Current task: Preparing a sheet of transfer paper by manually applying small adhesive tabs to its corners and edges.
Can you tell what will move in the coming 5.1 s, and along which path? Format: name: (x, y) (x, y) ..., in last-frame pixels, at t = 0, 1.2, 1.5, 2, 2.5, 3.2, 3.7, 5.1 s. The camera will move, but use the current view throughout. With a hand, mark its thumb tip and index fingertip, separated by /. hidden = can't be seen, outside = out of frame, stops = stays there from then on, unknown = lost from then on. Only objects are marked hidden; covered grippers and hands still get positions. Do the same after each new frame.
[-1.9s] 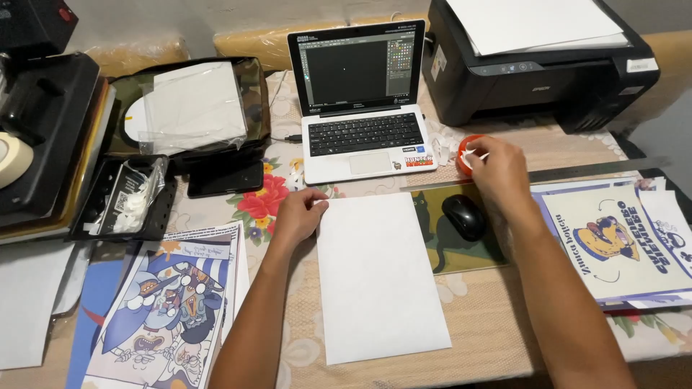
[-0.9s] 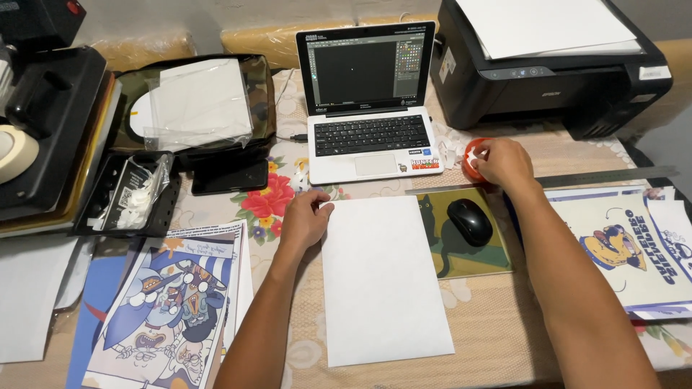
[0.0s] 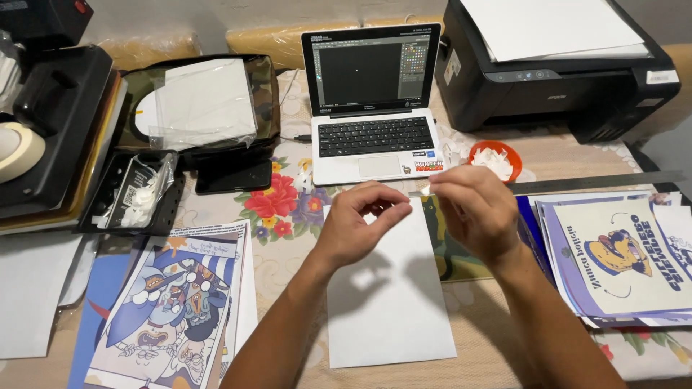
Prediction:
small adhesive tab: (426, 190) (410, 232) (413, 235) (465, 230) (421, 250) (414, 257) (410, 258) (360, 183)
white tab backing strip: hidden hidden hidden (405, 208) (457, 140) (301, 165) hidden hidden
left hand: (408, 208)/(408, 201) (406, 234)/(407, 234) (409, 236)/(410, 236) (399, 212)/(396, 214) (456, 144)/(454, 145) (299, 164)/(300, 171) (342, 204)/(343, 195) (358, 208)/(348, 193)
right hand: (433, 187)/(429, 190) (411, 234)/(409, 234) (415, 239)/(412, 230) (482, 223)/(472, 219) (425, 251)/(420, 250) (418, 255)/(412, 258) (417, 252)/(412, 260) (363, 175)/(357, 174)

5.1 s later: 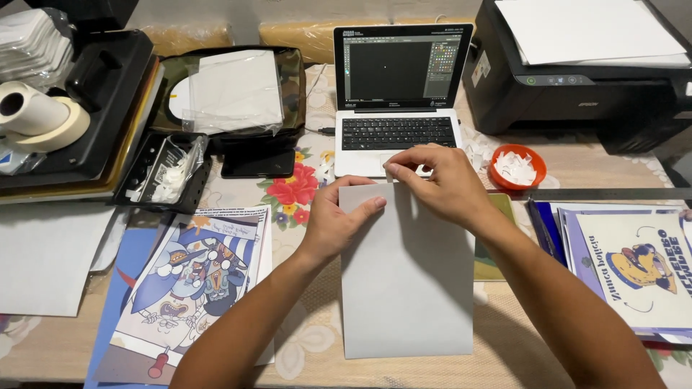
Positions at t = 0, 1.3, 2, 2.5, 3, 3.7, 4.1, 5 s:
left hand: (383, 200)/(375, 185) (386, 196)/(375, 186) (383, 193)/(369, 178) (373, 192)/(358, 174) (378, 190)/(360, 174) (389, 189)/(378, 174) (387, 186)/(380, 179) (385, 193)/(376, 176)
right hand: (393, 168)/(386, 166) (396, 173)/(388, 169) (395, 178)/(390, 169) (394, 185)/(378, 166) (397, 210)/(376, 187) (436, 191)/(449, 149) (454, 209)/(487, 163) (558, 376)/outside

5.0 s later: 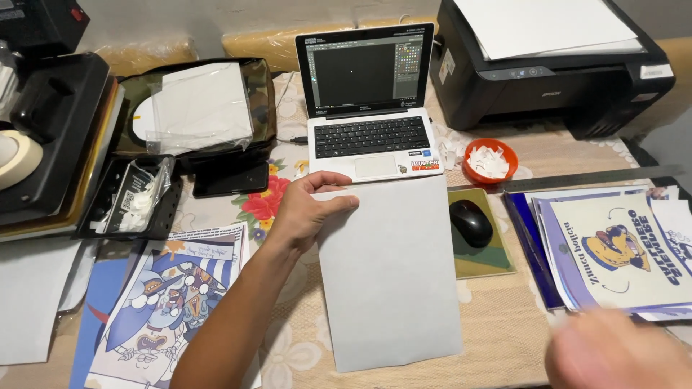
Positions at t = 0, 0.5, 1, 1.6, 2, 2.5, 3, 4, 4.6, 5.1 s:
small adhesive tab: hidden hidden hidden hidden hidden hidden (496, 138) (438, 191) (436, 193) (438, 201)
left hand: (359, 202)/(349, 184) (358, 199)/(345, 181) (358, 198)/(344, 182) (354, 197)/(339, 184) (353, 210)/(340, 196) (354, 219)/(341, 203) (361, 223)/(348, 203) (427, 199)/(424, 184) (425, 194)/(418, 182) (432, 205)/(440, 197)

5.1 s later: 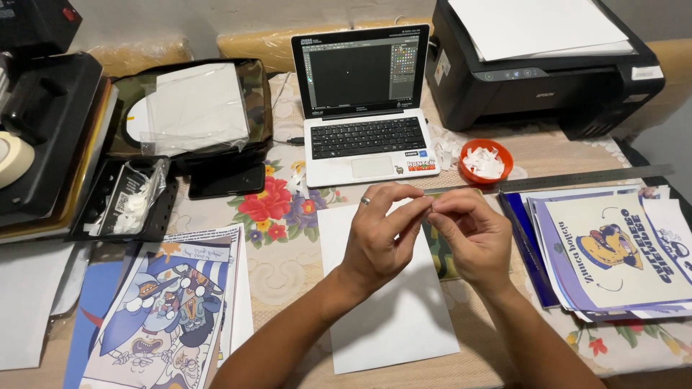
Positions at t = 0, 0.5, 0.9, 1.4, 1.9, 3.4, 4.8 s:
small adhesive tab: (431, 203) (437, 207) (442, 212) (442, 208) (445, 211) (438, 211) (423, 210)
left hand: (425, 206)/(433, 198) (433, 214)/(444, 209) (430, 215)/(444, 209) (435, 219)/(445, 210) (433, 219)/(445, 215) (437, 219)/(442, 219) (413, 201)/(418, 204)
right hand: (431, 213)/(437, 207) (436, 219)/(443, 212) (443, 217)/(447, 215) (439, 218)/(442, 214) (441, 222)/(444, 218) (446, 222)/(448, 220) (444, 228)/(443, 234)

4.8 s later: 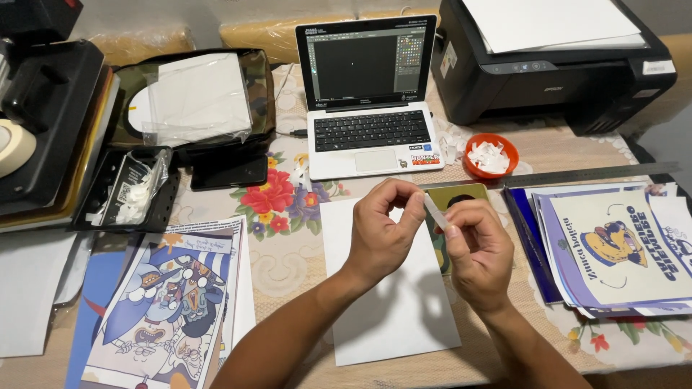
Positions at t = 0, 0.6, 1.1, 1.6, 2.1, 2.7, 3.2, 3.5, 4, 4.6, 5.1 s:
small adhesive tab: (429, 203) (324, 182) (313, 237) (314, 247) (314, 247) (316, 242) (365, 238) (392, 238) (451, 233) (459, 220) hidden
white tab backing strip: (441, 220) (424, 217) (374, 199) (316, 169) (296, 164) hidden hidden hidden hidden hidden hidden
left hand: (419, 194)/(424, 198) (309, 181)/(318, 183) (299, 241)/(308, 242) (304, 251)/(312, 254) (303, 251)/(312, 254) (307, 241)/(314, 245) (349, 231)/(356, 235) (377, 235)/(382, 233) (391, 218)/(380, 192) (388, 214)/(387, 194) (400, 209)/(406, 192)
right hand: (450, 222)/(448, 228) (435, 219)/(433, 226) (383, 198)/(387, 190) (318, 168)/(320, 163) (302, 160)/(294, 156) (315, 213)/(307, 204) (371, 251)/(368, 233) (404, 242)/(400, 230) (453, 242)/(457, 230) (461, 228)/(469, 211) (439, 178)/(414, 166)

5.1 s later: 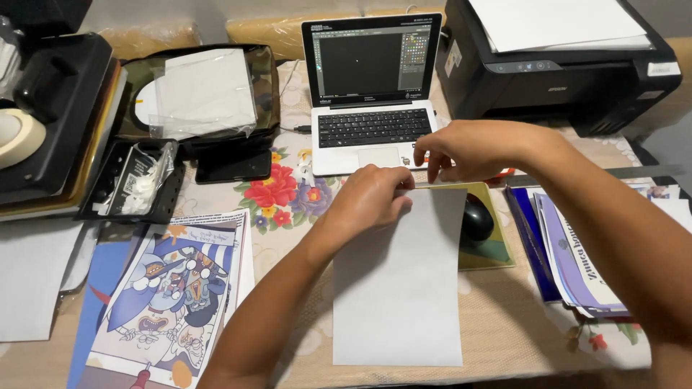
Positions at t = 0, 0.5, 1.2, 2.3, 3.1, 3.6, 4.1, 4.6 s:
left hand: (403, 204)/(409, 187) (419, 202)/(420, 185) (416, 197)/(407, 189) stops
right hand: (442, 173)/(418, 161) (444, 190)/(423, 189) (442, 197)/(424, 177) (436, 188)/(425, 179) (433, 204)/(429, 188) (432, 203)/(432, 201) (429, 202)/(428, 194) (429, 200)/(432, 187)

